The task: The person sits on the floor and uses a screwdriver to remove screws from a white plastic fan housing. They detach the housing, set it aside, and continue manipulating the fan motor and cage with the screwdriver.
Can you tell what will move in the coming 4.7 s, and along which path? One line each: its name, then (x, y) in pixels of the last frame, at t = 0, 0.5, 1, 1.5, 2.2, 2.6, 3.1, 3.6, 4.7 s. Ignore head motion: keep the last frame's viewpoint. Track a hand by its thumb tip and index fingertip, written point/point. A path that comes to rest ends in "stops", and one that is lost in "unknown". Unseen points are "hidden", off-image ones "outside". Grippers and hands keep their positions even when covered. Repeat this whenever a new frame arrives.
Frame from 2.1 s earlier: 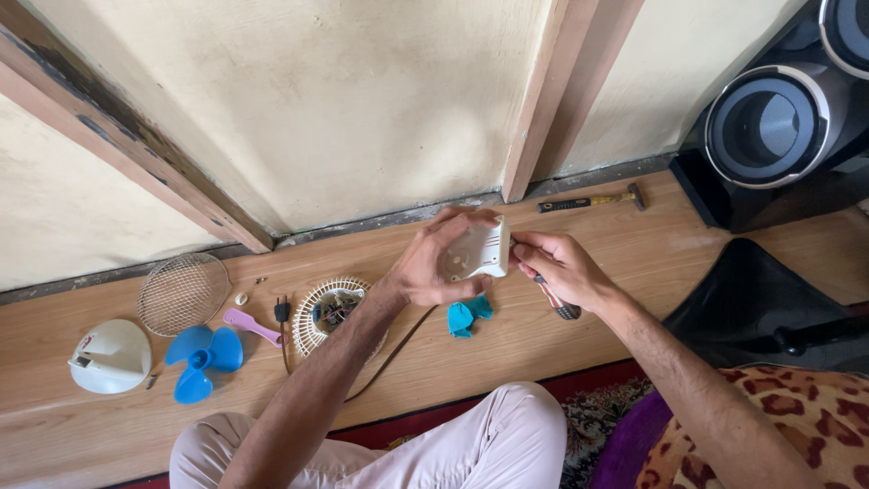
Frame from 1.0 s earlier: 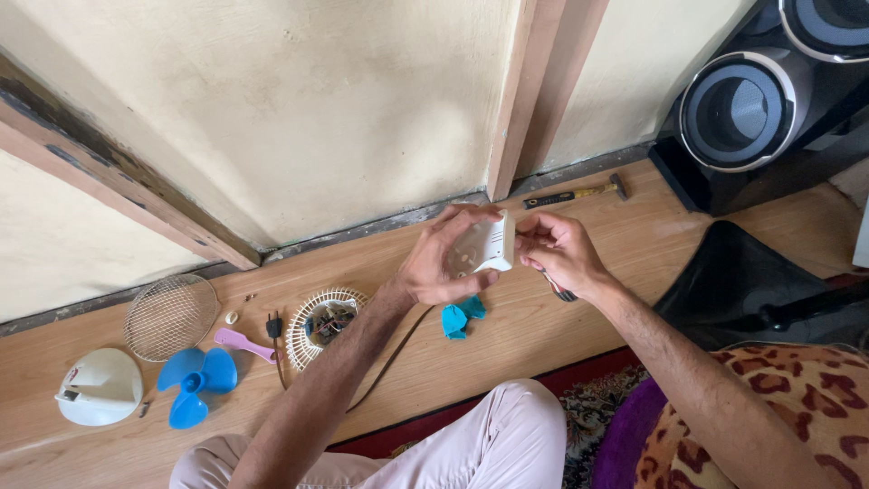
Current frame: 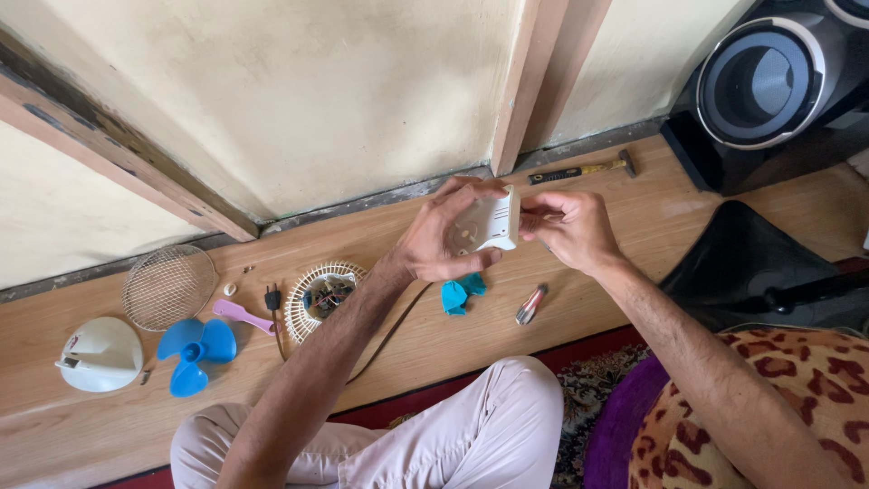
white plastic fan motor housing: (489, 223) (487, 230) (477, 241) (429, 256) (431, 284) (440, 291) (444, 285) (447, 287) (407, 294)
screwdriver with stars-and-stripes handle: (531, 304) (531, 304) (531, 304) (531, 304) (531, 304) (538, 288) (536, 287) (528, 268) (418, 308)
metal screwdriver shaft: (527, 211) (528, 216) (518, 227) (475, 235) (537, 246) (538, 247) (539, 248) (540, 249) (491, 236)
left hand: (491, 259)/(502, 193) (493, 264)/(501, 200) (481, 276)/(484, 210) (429, 293)/(433, 225) (437, 307)/(427, 252) (448, 308)/(437, 260) (450, 302)/(442, 258) (463, 304)/(447, 254) (435, 323)/(440, 300)
right hand: (520, 221)/(517, 210) (517, 224)/(520, 213) (499, 227)/(520, 225) (463, 243)/(469, 236) (528, 251)/(539, 250) (531, 283)/(550, 280) (537, 273)/(548, 270) (530, 257)/(541, 258) (509, 219)/(507, 206)

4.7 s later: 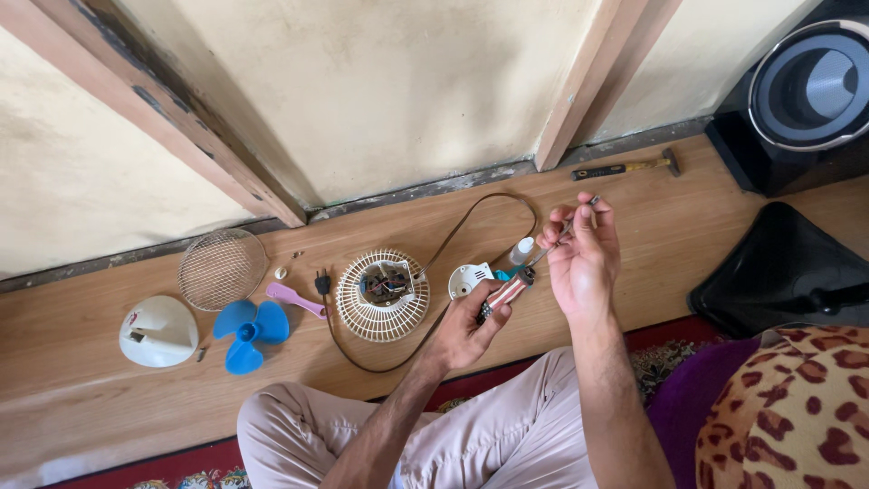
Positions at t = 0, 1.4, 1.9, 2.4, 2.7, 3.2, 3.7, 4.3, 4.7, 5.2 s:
white plastic fan motor housing: (470, 281) (470, 281) (470, 281) (474, 280) (480, 280) (476, 288) (476, 265) (490, 239) (491, 233) (495, 232)
screwdriver with stars-and-stripes handle: (505, 292) (483, 311) (490, 298) (509, 283) (508, 278) (501, 276) (501, 272) (508, 251) stops
metal screwdriver shaft: (566, 227) (535, 261) (522, 233) (502, 246) (506, 263) (492, 262) (490, 254) (492, 232) stops
left hand: (507, 309)/(508, 288) (486, 307)/(499, 319) (488, 299)/(491, 294) (476, 290)/(464, 270) (485, 274)/(475, 257) (476, 271)/(473, 262) (469, 253)/(470, 241) (483, 227)/(485, 213) (493, 223)/(492, 209) (497, 224)/(495, 208)
right hand: (587, 211)/(584, 198) (543, 257)/(534, 249) (516, 248)/(504, 238) (514, 258)/(498, 248) (503, 255)/(501, 248) (491, 262)/(489, 244) (491, 255)/(484, 238) (498, 239)/(503, 207) stops

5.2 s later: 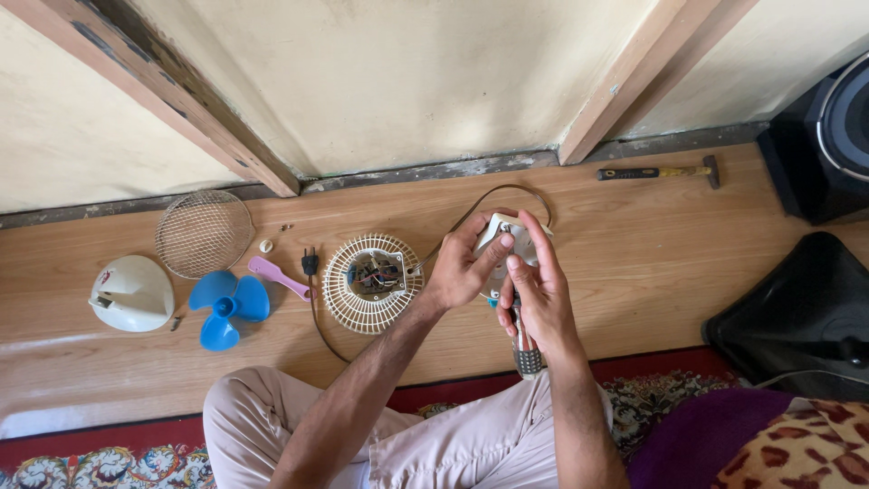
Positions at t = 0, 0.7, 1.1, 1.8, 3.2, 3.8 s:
white plastic fan motor housing: (505, 250) (503, 258) (475, 278) (402, 293) (413, 296) (403, 302)
screwdriver with stars-and-stripes handle: (524, 338) (534, 349) (547, 356) (522, 324) (519, 296) (508, 274)
metal screwdriver shaft: (509, 247) (503, 250) (516, 256) (454, 269) (457, 272) (456, 261)
left hand: (509, 240)/(509, 218) (499, 243)/(497, 222) (463, 245)/(475, 242) (400, 239)/(433, 246) (418, 245)/(442, 246) (401, 251)/(426, 248)
right hand: (512, 259)/(525, 215) (496, 265)/(501, 221) (521, 277)/(519, 237) (470, 289)/(460, 279) (457, 267)/(449, 278) (446, 264)/(445, 252)

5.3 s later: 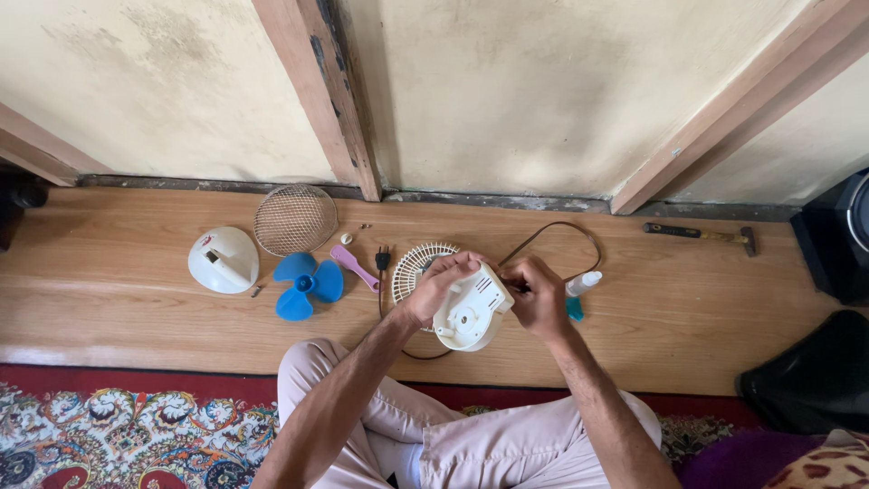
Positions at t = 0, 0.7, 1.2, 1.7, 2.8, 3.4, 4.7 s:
white plastic fan motor housing: (472, 308) (464, 312) (468, 313) (483, 298) (468, 293) (456, 296) (424, 281)
screwdriver with stars-and-stripes handle: (524, 289) (523, 294) (522, 297) (554, 297) (517, 336) (467, 325) (480, 387)
metal screwdriver shaft: (511, 284) hidden hidden hidden (538, 251) (527, 273) (421, 297)
left hand: (474, 268)/(493, 266) (473, 271)/(488, 275) (475, 274)/(487, 276) (468, 261)/(486, 266) (440, 266)/(455, 262) (424, 290)/(434, 280) (408, 282)/(405, 259)
right hand: (499, 280)/(507, 278) (498, 292)/(489, 276) (496, 286)/(495, 278) (490, 278)/(500, 272) (541, 254)/(530, 254) (531, 273)/(520, 273) (433, 321)/(418, 271)

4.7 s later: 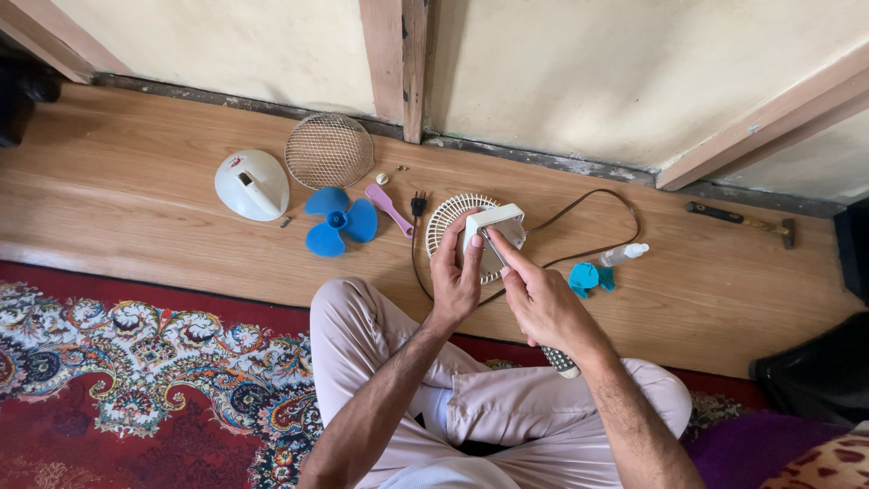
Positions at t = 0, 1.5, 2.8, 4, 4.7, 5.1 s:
white plastic fan motor housing: (494, 236) (481, 234) (400, 286) (432, 288) (443, 294) (448, 301)
screwdriver with stars-and-stripes handle: (553, 350) (524, 352) (488, 289) (511, 287) stops
metal screwdriver shaft: (496, 253) (482, 262) (454, 268) (482, 269) (489, 275) hidden
left hand: (478, 236)/(475, 211) (465, 249)/(464, 220) (388, 253)/(446, 258) (444, 241)/(468, 253) (454, 251)/(469, 261) (459, 259)/(477, 267)
right hand: (506, 279)/(494, 225) (486, 271)/(475, 242) (471, 282)/(462, 271) (485, 276)/(499, 275) (483, 281)/(495, 274) (489, 280)/(487, 298)

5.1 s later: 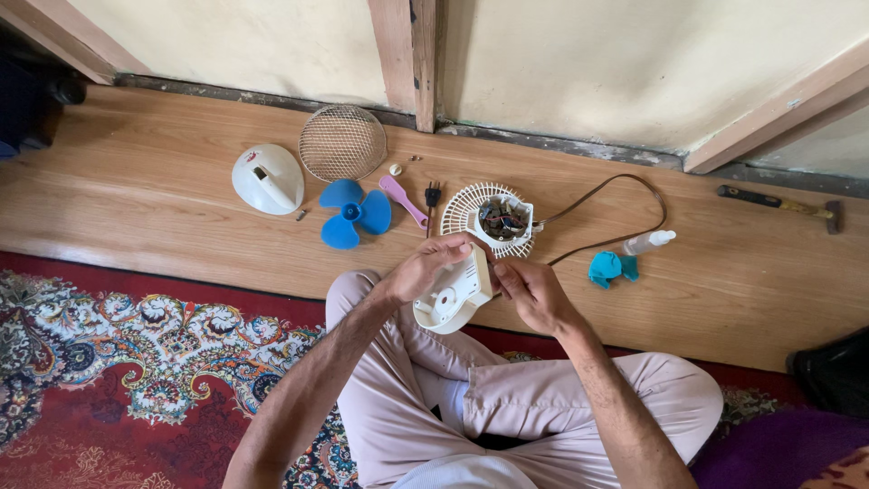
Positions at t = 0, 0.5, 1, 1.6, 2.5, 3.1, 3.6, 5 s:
white plastic fan motor housing: (454, 291) (458, 292) (459, 293) (469, 297) (505, 299) (508, 307) (509, 309) (492, 300)
screwdriver with stars-and-stripes handle: (520, 280) (525, 281) (527, 281) (530, 280) hidden hidden hidden (549, 313)
left hand: (464, 248)/(483, 257) (467, 249)/(483, 259) (471, 251)/(484, 265) (483, 260)/(499, 264) (524, 267)/(526, 267) (532, 277)/(530, 277) (533, 278)/(531, 276) (502, 262)/(512, 269)
right hand: (496, 270)/(494, 288) (495, 273)/(507, 270) (497, 280)/(493, 281) (502, 277)/(508, 266) (520, 291)/(518, 264) (522, 291)/(527, 277) (524, 292)/(526, 287) (559, 276)/(543, 269)

